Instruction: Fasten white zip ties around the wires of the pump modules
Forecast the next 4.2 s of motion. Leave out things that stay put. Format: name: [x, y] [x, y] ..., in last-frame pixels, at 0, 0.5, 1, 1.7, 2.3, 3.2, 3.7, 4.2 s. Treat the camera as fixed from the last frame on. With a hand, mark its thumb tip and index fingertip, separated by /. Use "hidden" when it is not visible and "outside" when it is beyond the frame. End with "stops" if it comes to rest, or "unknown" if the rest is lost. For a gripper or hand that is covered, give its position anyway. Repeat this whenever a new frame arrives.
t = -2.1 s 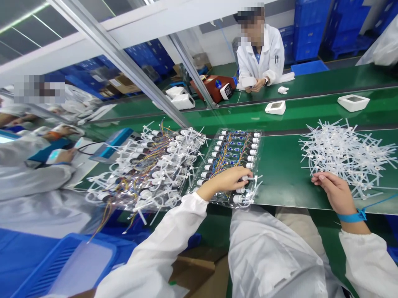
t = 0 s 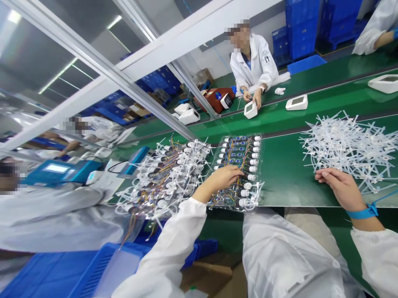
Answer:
black and white wired pump module: [252, 169] [252, 169] [252, 169] [252, 169] [252, 169] [250, 161] [240, 148] [232, 137]
black and white wired pump module: [253, 162] [253, 162] [253, 162] [253, 162] [253, 162] hidden hidden [229, 143]
black and white wired pump module: [250, 177] [250, 177] [250, 177] [250, 177] [250, 177] [247, 167] [242, 156] [236, 146]
left hand: [237, 177]/[244, 176] [236, 174]/[242, 174] [240, 172]/[238, 174] [239, 171]/[238, 170] [238, 169]/[241, 172] [236, 159]/[238, 160] [229, 148]/[230, 149] [220, 136]/[221, 138]

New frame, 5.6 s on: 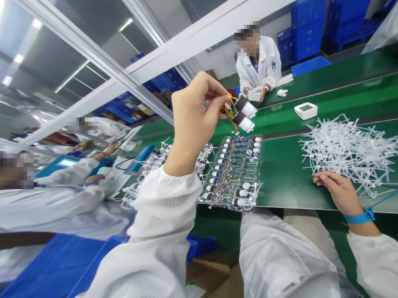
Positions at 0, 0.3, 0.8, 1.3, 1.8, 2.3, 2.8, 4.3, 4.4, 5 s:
black and white wired pump module: [246, 107] [272, 130] [283, 168] [282, 168] [282, 168] [276, 164] [270, 159] [285, 163] [287, 164] [285, 167]
black and white wired pump module: [250, 113] [268, 136] [275, 158] [276, 164] [276, 164] [271, 162] [265, 160] [270, 167] stops
black and white wired pump module: [244, 123] [270, 141] [272, 155] [271, 156] [270, 160] [264, 158] [257, 156] [267, 173] [267, 173] [267, 178]
left hand: [227, 97]/[223, 98] [259, 123]/[256, 125] [273, 145]/[275, 146] [253, 176]/[254, 172] [268, 163]/[270, 163] [273, 160]/[273, 158] [254, 144]/[254, 147] [282, 151]/[282, 150] [281, 149]/[280, 151] [280, 174]/[284, 176]
right hand: [320, 175]/[315, 176] [319, 175]/[313, 176] [319, 175]/[312, 175] [318, 176]/[312, 176] [297, 171]/[294, 167] [274, 160]/[271, 161] [284, 145]/[284, 147] [295, 137]/[296, 142] [295, 137]/[296, 142] [299, 134]/[302, 138]

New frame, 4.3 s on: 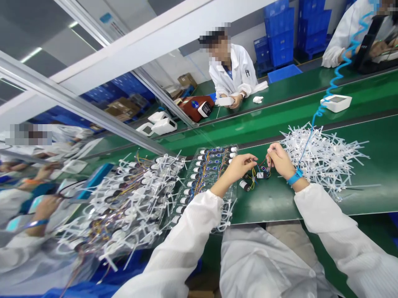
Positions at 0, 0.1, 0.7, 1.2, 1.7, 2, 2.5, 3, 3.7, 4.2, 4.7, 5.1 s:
black and white wired pump module: [261, 175] [262, 175] [261, 178] [265, 179] [263, 177] [264, 177] [266, 174] [268, 175] [266, 175] [264, 178] [268, 176] [272, 176]
black and white wired pump module: [244, 185] [244, 186] [244, 191] [245, 196] [247, 197] [248, 197] [249, 196] [249, 196] [246, 192] [246, 192] [246, 191] [248, 189]
left hand: [256, 162]/[257, 161] [255, 160]/[255, 162] [251, 191]/[257, 192] [272, 196]/[270, 193] [271, 197]/[276, 194] [270, 197]/[275, 196] [270, 196]/[274, 196] [266, 188]/[267, 186] [261, 176]/[262, 180] [265, 187]/[266, 190] [257, 208]/[252, 197] [257, 211]/[260, 210]
right hand: [266, 148]/[269, 152] [267, 148]/[269, 152] [270, 144]/[275, 147] [267, 152]/[269, 148] [270, 148]/[268, 146] [269, 151]/[267, 148] [269, 162]/[263, 156] [272, 167]/[262, 160] [267, 169]/[261, 160] [264, 165]/[260, 152] [268, 155]/[264, 148] [266, 163]/[260, 161]

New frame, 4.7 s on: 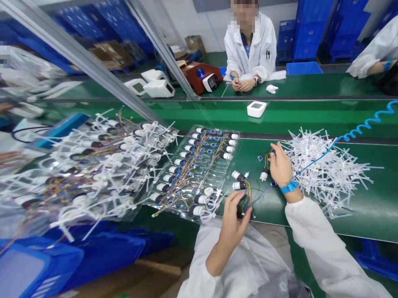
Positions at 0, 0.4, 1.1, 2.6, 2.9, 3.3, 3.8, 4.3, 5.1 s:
black and white wired pump module: [237, 175] [237, 175] [237, 175] [240, 180] [243, 181] [241, 183] [239, 182] [240, 180] [245, 188]
black and white wired pump module: [238, 185] [238, 186] [239, 187] [235, 193] [238, 195] [240, 196] [238, 196] [241, 201] [245, 200]
left hand: [247, 207]/[246, 194] [246, 210]/[250, 209] [250, 224]/[256, 223] [237, 222]/[246, 228] [237, 230]/[244, 236] [243, 212]/[250, 214] [248, 212]/[255, 214] [232, 243]/[241, 248] [244, 229]/[249, 221]
right hand: [272, 154]/[268, 145] [271, 163]/[264, 159] [260, 216]/[258, 209] [276, 199]/[269, 193] [276, 200]/[267, 194] [268, 200]/[264, 197] [265, 201]/[261, 203] [264, 195]/[264, 199] [263, 200]/[268, 203]

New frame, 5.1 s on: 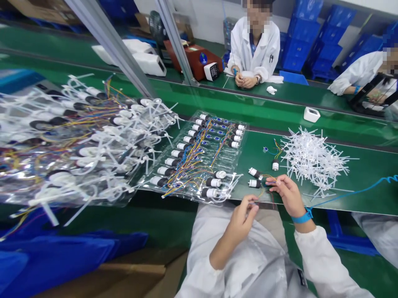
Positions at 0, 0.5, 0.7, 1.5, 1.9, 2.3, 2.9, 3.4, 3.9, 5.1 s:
black and white wired pump module: [254, 173] [253, 171] [254, 170] [260, 175] [262, 168] [255, 137] [253, 141] stops
black and white wired pump module: [254, 183] [255, 179] [255, 176] [252, 178] [252, 178] [252, 178] [256, 180] [262, 184] [262, 184] [289, 179]
left hand: [256, 206]/[258, 201] [265, 201]/[262, 187] [266, 200]/[262, 184] [264, 193]/[260, 191] [262, 195]/[259, 192] [262, 204]/[264, 203] [264, 219]/[270, 219] [274, 221]/[282, 219] [277, 218]/[287, 215] [291, 170]/[292, 167]
right hand: [276, 180]/[276, 184] [274, 174]/[275, 179] [272, 172]/[274, 177] [274, 167]/[277, 169] [273, 153]/[274, 159] [261, 125]/[264, 132] [276, 170]/[273, 168] [284, 205]/[267, 211] [299, 181]/[289, 184] [287, 181]/[283, 177]

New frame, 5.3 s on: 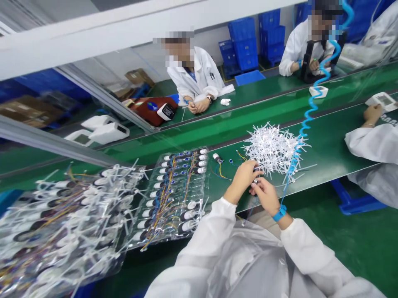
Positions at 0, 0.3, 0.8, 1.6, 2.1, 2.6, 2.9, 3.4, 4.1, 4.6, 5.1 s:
black and white wired pump module: [256, 181] [253, 182] [248, 180] [238, 192] [230, 197] [237, 195] [237, 196] [238, 196] [237, 198] [241, 200] [241, 202]
white cross-shaped tie: hidden hidden [241, 161] [234, 181] [242, 184] [244, 185] [243, 184] [244, 184] [247, 186] [251, 192] [250, 194]
left hand: [260, 171]/[259, 170] [254, 166]/[256, 167] [241, 162]/[244, 161] [229, 192]/[231, 183] [231, 199]/[231, 191] [239, 198]/[239, 194] [240, 199]/[240, 196] [240, 198]/[241, 199] [239, 200]/[240, 202] [246, 203]/[245, 202] [246, 204]/[245, 206]
right hand: [251, 183]/[251, 184] [250, 184]/[249, 181] [247, 189]/[245, 184] [233, 189]/[236, 189] [234, 190]/[237, 189] [235, 193]/[240, 190] [234, 192]/[240, 189] [233, 193]/[242, 189] [237, 195]/[240, 186] [243, 199]/[242, 195] [241, 199]/[240, 202]

